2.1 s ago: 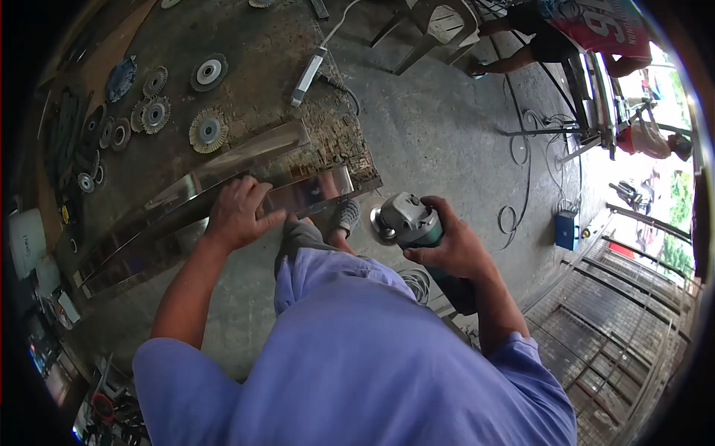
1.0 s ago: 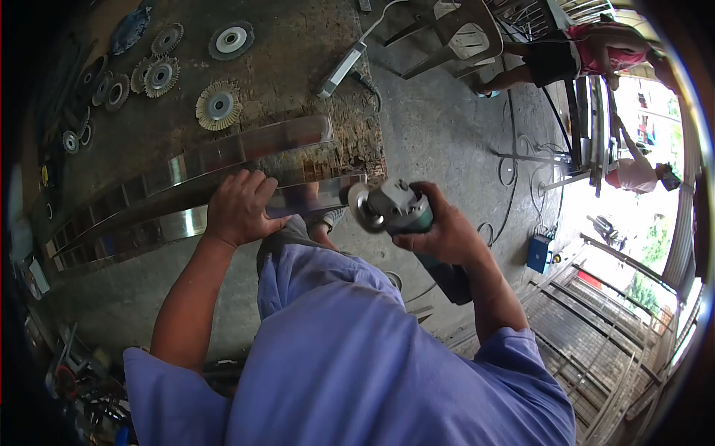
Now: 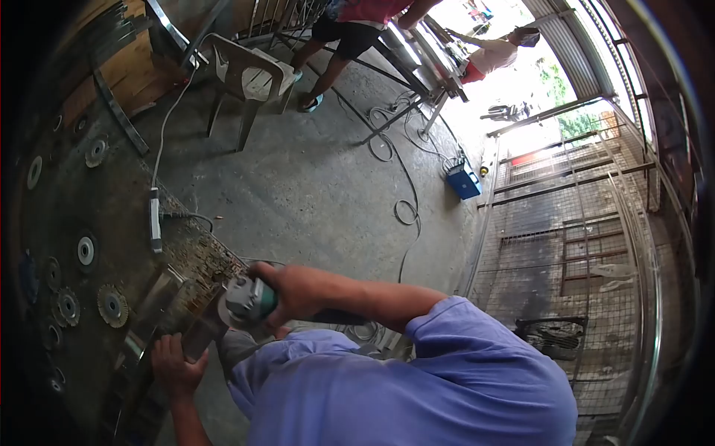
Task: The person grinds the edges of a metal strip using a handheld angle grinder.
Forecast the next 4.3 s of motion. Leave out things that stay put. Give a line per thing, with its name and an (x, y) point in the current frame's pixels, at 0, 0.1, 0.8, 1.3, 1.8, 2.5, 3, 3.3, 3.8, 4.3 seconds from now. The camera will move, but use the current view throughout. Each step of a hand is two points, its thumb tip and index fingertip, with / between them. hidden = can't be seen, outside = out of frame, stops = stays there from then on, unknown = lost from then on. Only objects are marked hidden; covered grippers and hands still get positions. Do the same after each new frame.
green and silver angle grinder: (264, 300) (267, 303) (283, 304) (281, 301) (281, 299) (278, 300) (278, 297) (271, 292) (265, 286) (272, 295)
right hand: (269, 325)/(251, 271) (276, 327)/(259, 274) (282, 330)/(267, 278) (277, 330)/(265, 278) (277, 330)/(266, 279) (273, 331)/(264, 279) (274, 325)/(259, 274) (269, 320)/(253, 269) (262, 318)/(249, 264) (269, 324)/(254, 271)

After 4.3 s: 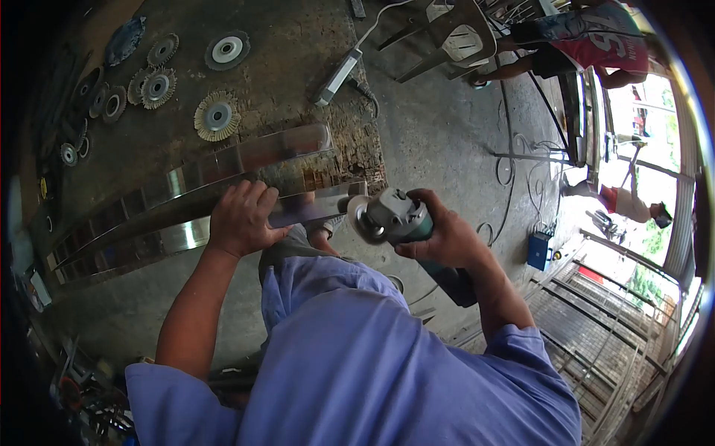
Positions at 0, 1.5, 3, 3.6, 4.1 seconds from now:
green and silver angle grinder: (419, 227) (416, 232) (414, 210) (418, 211) (420, 225)
right hand: (399, 251)/(413, 195) (396, 257)/(411, 198) (395, 237)/(412, 182) (397, 236)/(413, 183) (402, 248)/(414, 193)

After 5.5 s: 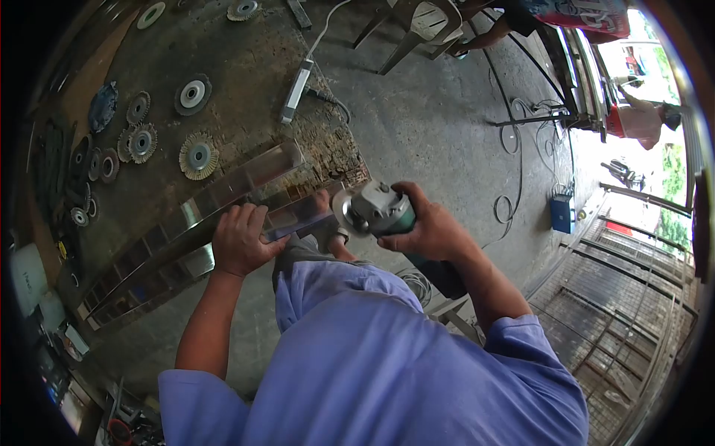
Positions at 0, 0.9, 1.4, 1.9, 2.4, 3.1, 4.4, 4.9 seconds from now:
green and silver angle grinder: (401, 220) (401, 234) (397, 216) (397, 220) (394, 214) (391, 219) (399, 215) (402, 232)
right hand: (384, 243)/(397, 189) (385, 259)/(394, 200) (382, 243)/(392, 185) (383, 247)/(387, 188) (382, 244)/(386, 184) (380, 247)/(381, 186) (385, 243)/(390, 184) (391, 259)/(395, 200)

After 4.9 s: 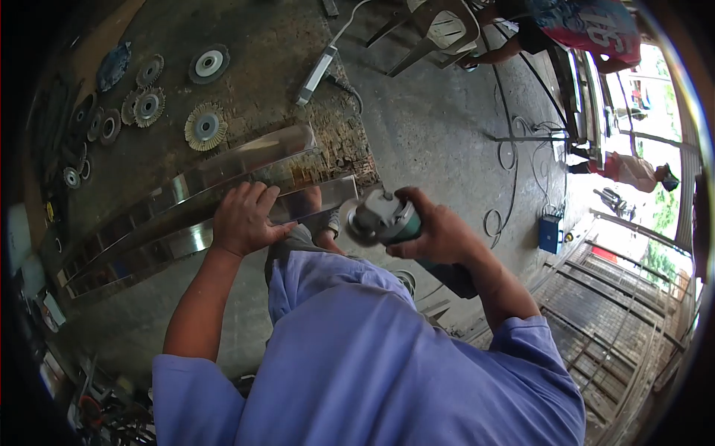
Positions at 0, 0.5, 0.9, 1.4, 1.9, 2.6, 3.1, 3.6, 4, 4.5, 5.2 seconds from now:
green and silver angle grinder: (407, 226) (449, 254) (449, 260) (459, 260) (463, 216) (430, 191) (428, 185) (427, 180) (427, 174) (426, 169) (424, 163)
curved shiny rectangular metal tube: (207, 235) (209, 245) (225, 237) (208, 236) (252, 216) (300, 187) (304, 185) (307, 186) (300, 188) (293, 189) (304, 185)
left hand: (290, 227)/(272, 190) (285, 219)/(283, 186) (333, 207)/(347, 169) (286, 219)/(285, 172) (327, 204)/(326, 170) (319, 211)/(329, 171) (321, 212)/(333, 169) (324, 211)/(334, 168) (320, 214)/(329, 170) (317, 213)/(324, 171) (329, 204)/(332, 169)
right hand: (394, 251)/(402, 194) (435, 269)/(454, 227) (434, 274)/(455, 234) (444, 274)/(465, 237) (453, 220)/(468, 196) (437, 199)/(419, 178) (435, 192)/(414, 172) (437, 187)/(412, 169) (433, 184)/(417, 161) (428, 183)/(423, 155) (425, 178)/(422, 148)

